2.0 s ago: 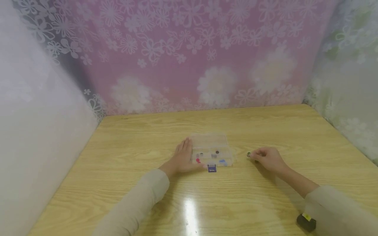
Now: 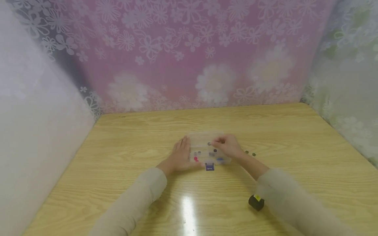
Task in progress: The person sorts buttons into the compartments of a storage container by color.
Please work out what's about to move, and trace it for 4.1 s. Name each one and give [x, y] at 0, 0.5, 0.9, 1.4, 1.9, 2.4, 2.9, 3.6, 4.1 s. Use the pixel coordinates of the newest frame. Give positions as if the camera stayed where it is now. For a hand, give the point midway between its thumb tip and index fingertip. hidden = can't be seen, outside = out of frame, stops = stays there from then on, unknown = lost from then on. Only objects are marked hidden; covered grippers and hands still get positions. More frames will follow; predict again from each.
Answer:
gray button: [209, 144] [202, 145] [201, 147] [201, 149] [203, 151] stops
right hand: [216, 144] [209, 144] [206, 147] [206, 148] [208, 147] [215, 149] [232, 148] [247, 148] [255, 151]

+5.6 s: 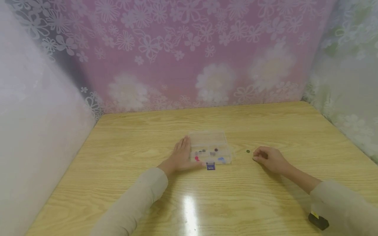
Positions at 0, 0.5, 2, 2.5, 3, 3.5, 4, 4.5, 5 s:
green button: [255, 159] [255, 158] [249, 151] [238, 149] [229, 147] [224, 147] stops
right hand: [257, 158] [257, 158] [254, 150] [244, 149] [235, 146] [230, 146] [229, 147] [230, 145] [239, 142]

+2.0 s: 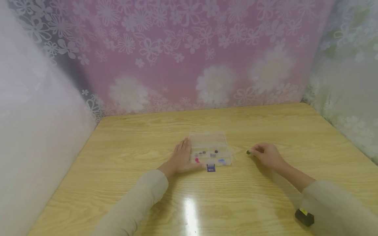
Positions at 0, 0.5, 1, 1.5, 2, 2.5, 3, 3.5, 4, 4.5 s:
green button: [249, 152] [238, 151] [229, 149] [224, 149] stops
right hand: [254, 152] [244, 150] [235, 148] [230, 147] [229, 148] [230, 146] [239, 144] [247, 145] [253, 149] [258, 154]

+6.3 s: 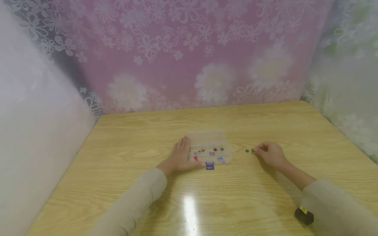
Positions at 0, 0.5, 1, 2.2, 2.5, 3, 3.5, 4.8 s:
green button: [253, 150] [245, 148] [236, 145] [223, 148] [225, 149] [225, 154] stops
right hand: [258, 150] [250, 148] [243, 145] [229, 147] [228, 148] [229, 147] [236, 146] [250, 149]

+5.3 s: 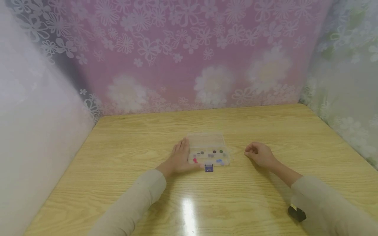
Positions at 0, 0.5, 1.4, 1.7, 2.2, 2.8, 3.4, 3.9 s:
green button: hidden hidden [245, 151] [245, 150] [242, 149] [231, 147] [222, 148] hidden
right hand: [249, 153] [249, 153] [250, 151] [250, 150] [247, 150] [238, 147] [228, 148] unknown

